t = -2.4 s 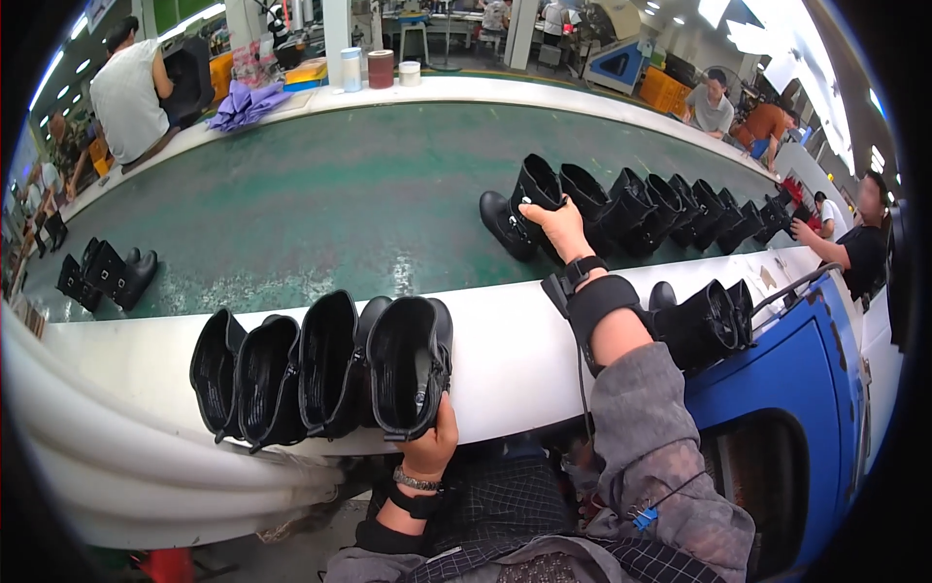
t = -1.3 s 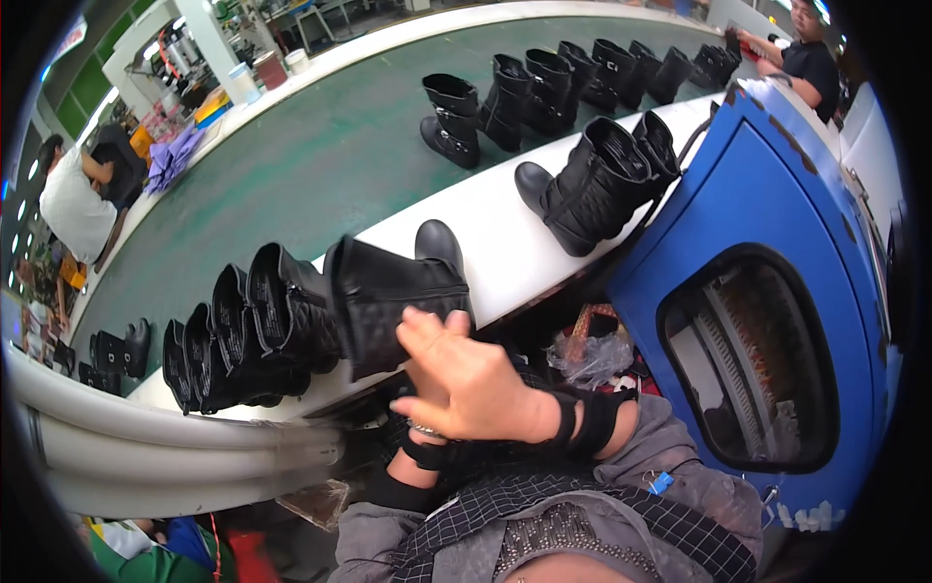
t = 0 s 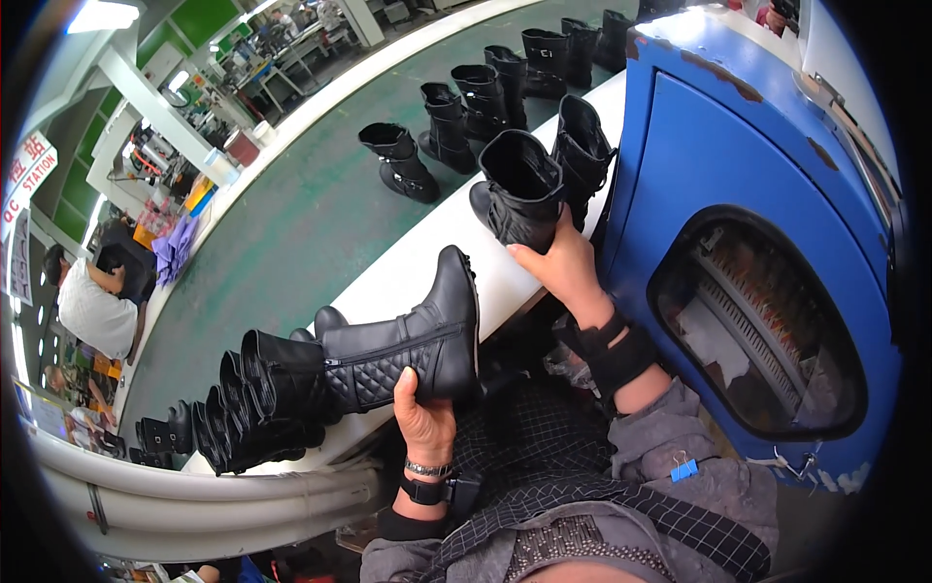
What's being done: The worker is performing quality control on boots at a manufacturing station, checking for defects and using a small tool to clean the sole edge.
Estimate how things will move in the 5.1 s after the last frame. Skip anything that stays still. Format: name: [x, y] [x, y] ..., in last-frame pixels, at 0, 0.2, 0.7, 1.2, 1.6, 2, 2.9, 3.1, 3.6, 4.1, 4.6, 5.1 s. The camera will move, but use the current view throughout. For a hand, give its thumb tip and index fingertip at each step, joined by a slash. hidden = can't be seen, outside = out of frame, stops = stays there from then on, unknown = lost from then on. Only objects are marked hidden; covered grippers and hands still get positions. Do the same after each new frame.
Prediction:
black quilted buckle boot: [408, 347] [394, 350] [398, 406] [412, 404] [412, 404] [400, 399] [381, 321] [388, 322] [415, 333] [409, 326] [477, 390] [468, 382]
black quilted buckle boot: [518, 189] [509, 191] [517, 333] [517, 343] [509, 342] [519, 318] [434, 294] [426, 316] [429, 324] [432, 314] [532, 350] [567, 313]
left hand: [407, 371]/[411, 344] [416, 367]/[399, 342] [427, 416]/[405, 394] [427, 417]/[434, 395] [428, 417]/[428, 394] [437, 404]/[422, 384] [374, 302]/[366, 276] [380, 333]/[360, 304] [396, 324]/[374, 294] [391, 313]/[383, 287] [432, 378]/[463, 367] [414, 396]/[447, 382]
right hand: [519, 248]/[543, 211] [501, 247]/[516, 226] [533, 351]/[519, 334] [536, 363]/[514, 351] [532, 368]/[512, 342] [518, 359]/[513, 336] [457, 279]/[463, 263] [441, 292]/[453, 252] [448, 290]/[445, 249] [444, 275]/[440, 261] [452, 335]/[440, 343] [555, 321]/[532, 323]

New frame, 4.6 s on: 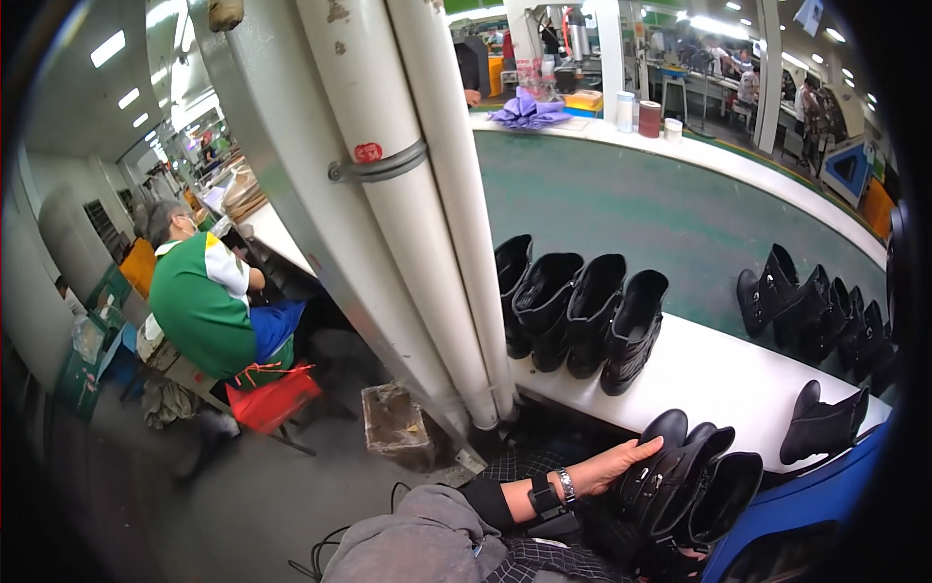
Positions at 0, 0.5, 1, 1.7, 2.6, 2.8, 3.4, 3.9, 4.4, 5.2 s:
black quilted buckle boot: [663, 474] [690, 471] [695, 413] [686, 411] [682, 411] [680, 409] [691, 370] [699, 380] [727, 290] [641, 246]
black quilted buckle boot: [714, 493] [753, 493] [758, 454] [743, 460] [736, 459] [737, 453] [729, 378] [748, 390] [750, 275] [680, 245]
left hand: [662, 436]/[672, 451] [659, 435]/[678, 452] [646, 438]/[658, 433] [641, 435]/[649, 435] [637, 440]/[644, 440] [636, 440]/[643, 437] [674, 372]/[680, 361] [662, 392]/[672, 367] [674, 412]/[681, 389] [664, 416]/[672, 401]
right hand: [673, 423]/[657, 416] [716, 492]/[707, 476] [744, 505]/[736, 482] [717, 506]/[709, 490] [709, 507]/[702, 491] [709, 508]/[703, 486] [740, 400]/[733, 381] [666, 421]/[753, 415] [742, 278]/[754, 256] [684, 286]/[709, 265]

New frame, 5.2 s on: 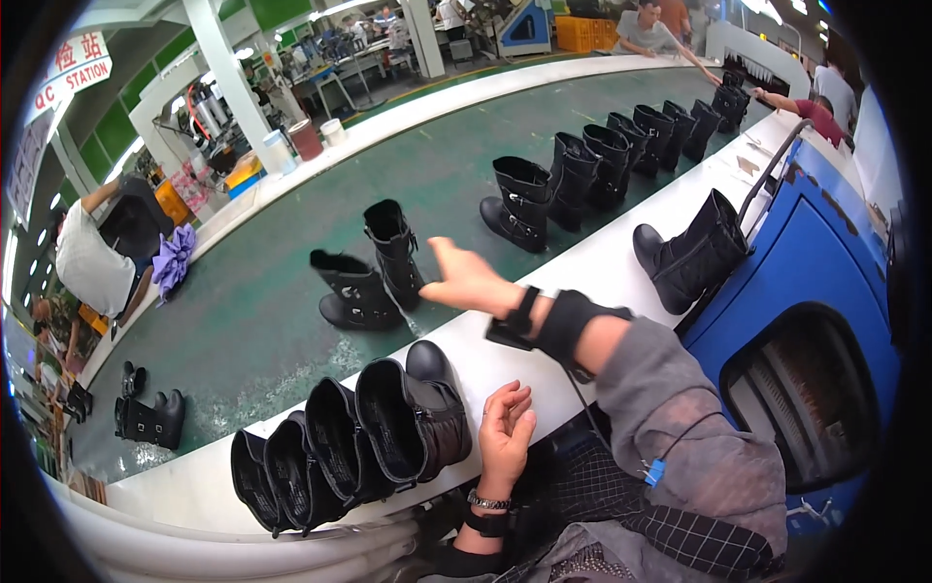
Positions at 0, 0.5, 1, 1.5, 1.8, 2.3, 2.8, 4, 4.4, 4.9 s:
black quilted buckle boot: [517, 204] [528, 201] [503, 345] [482, 375] [484, 379] [472, 374] [528, 425] [550, 410] [546, 368] [569, 390]
black quilted buckle boot: [571, 179] [571, 179] [571, 179] [571, 179] [564, 181] [645, 265] [691, 358] [698, 365] [643, 332] [632, 368]
left hand: [530, 412]/[524, 392] [526, 410]/[518, 391] [551, 418]/[487, 382] [514, 404]/[478, 389] [527, 407]/[485, 386] [525, 399]/[495, 380] [551, 437]/[525, 416] [591, 425]/[569, 408] [515, 400]/[518, 378] [543, 378]/[508, 349]
right hand: [433, 285]/[440, 240] [519, 185]/[535, 179] [525, 345]/[546, 336] [563, 200]/[585, 188] [560, 183]/[567, 178] [656, 259]/[654, 251] [661, 388]/[661, 362] [671, 396]/[663, 380] [639, 352]/[625, 326] [631, 361]/[616, 313]

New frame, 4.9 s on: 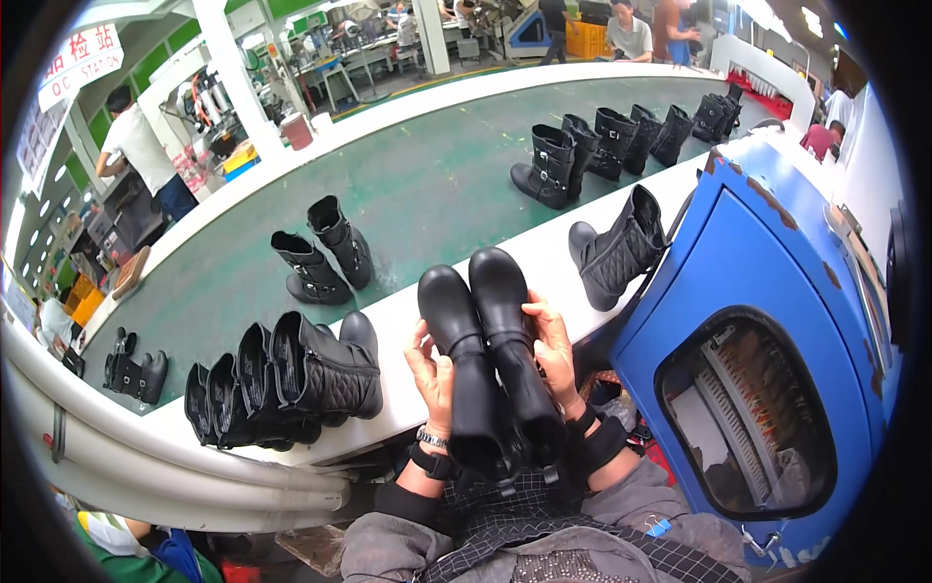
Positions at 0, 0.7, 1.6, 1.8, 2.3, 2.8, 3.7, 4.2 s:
black quilted buckle boot: [466, 364] [463, 367] [448, 314] [447, 317] [447, 316] [449, 321] [419, 323] [426, 317]
black quilted buckle boot: [513, 347] [525, 358] [552, 307] [550, 308] [550, 312] [548, 319] [474, 316] [461, 298]
left hand: [448, 352]/[423, 324] [437, 345]/[460, 347] [441, 368]/[445, 356] [442, 368]/[445, 357] [440, 367]/[446, 356] [445, 374]/[452, 366] [402, 346]/[413, 328] [430, 362]/[417, 339]
right hand: [534, 346]/[528, 300] [515, 322]/[505, 329] [568, 345]/[545, 344] [566, 348]/[545, 346] [562, 349]/[541, 349] [559, 357]/[542, 356] [497, 324]/[488, 302] [424, 365]/[500, 301]

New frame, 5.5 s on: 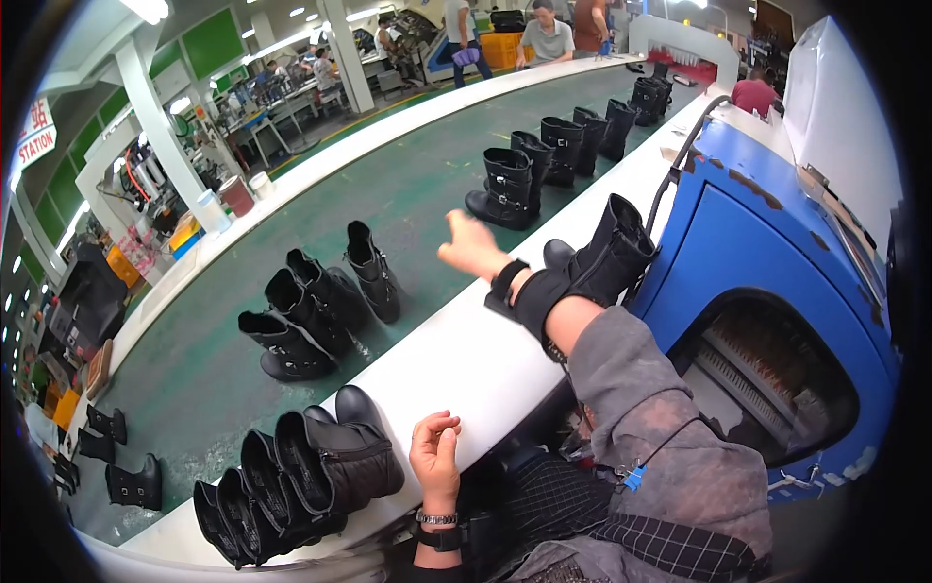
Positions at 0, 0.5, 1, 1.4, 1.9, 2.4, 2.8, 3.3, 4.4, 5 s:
black quilted buckle boot: [504, 188] [507, 188] [459, 222] [435, 411] [414, 396] [434, 438] [465, 444] [465, 444] [459, 439] [326, 455]
black quilted buckle boot: [533, 165] [525, 152] [502, 227] [448, 362] [474, 337] [565, 377] [585, 389] [585, 390] [584, 378] [575, 349]
left hand: [449, 430]/[450, 420] [461, 436]/[463, 430] [461, 432]/[453, 420] [509, 433]/[429, 421] [469, 422]/[424, 408] [461, 455]/[450, 432] [484, 464]/[492, 443] [481, 465]/[490, 445] [483, 457]/[475, 436] [488, 446]/[449, 421]
right hand: [447, 246]/[453, 217] [520, 176]/[529, 146] [471, 165]/[474, 160] [479, 434]/[475, 395] [486, 392]/[494, 343] [555, 398]/[551, 380] [579, 412]/[557, 402] [575, 416]/[560, 404] [568, 408]/[562, 394] [551, 385]/[549, 363]

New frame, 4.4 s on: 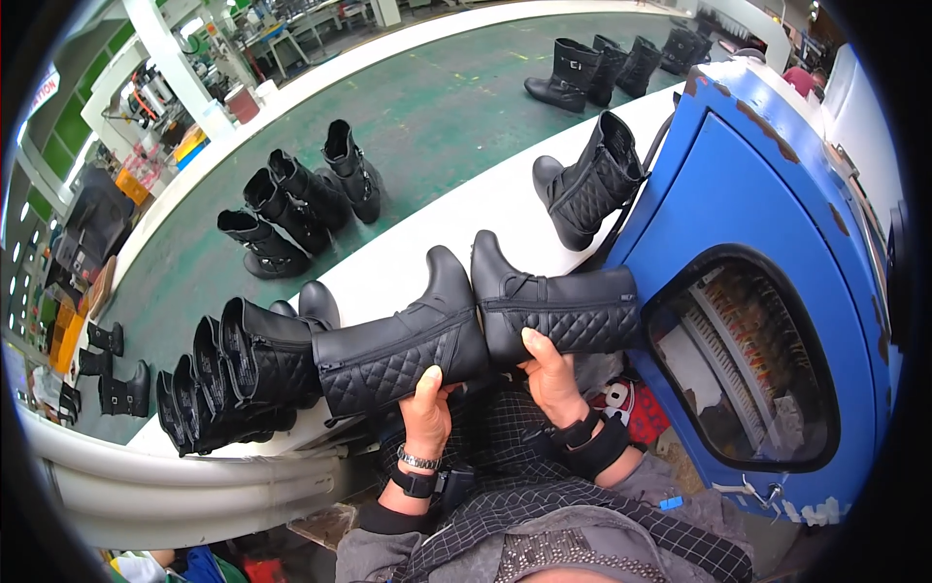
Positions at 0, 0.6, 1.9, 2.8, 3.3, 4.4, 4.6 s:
black quilted buckle boot: [405, 345] [271, 345] stops
black quilted buckle boot: [550, 306] [543, 270] [505, 263] [563, 310] [549, 315] stops
black quilted buckle boot: [274, 350] [274, 350] [224, 294] [398, 350] [405, 364] [412, 356] [413, 357]
left hand: [429, 370]/[428, 347] [436, 359]/[400, 326] [232, 345]/[239, 331] [427, 380]/[409, 352] [425, 385]/[421, 369] [430, 377]/[432, 365] [432, 379]/[432, 365]
right hand: [529, 336]/[527, 319] [512, 305]/[515, 282] [469, 319]/[475, 276] [528, 328]/[515, 320] [540, 337]/[516, 333] [540, 345]/[517, 337] [540, 346]/[517, 337]

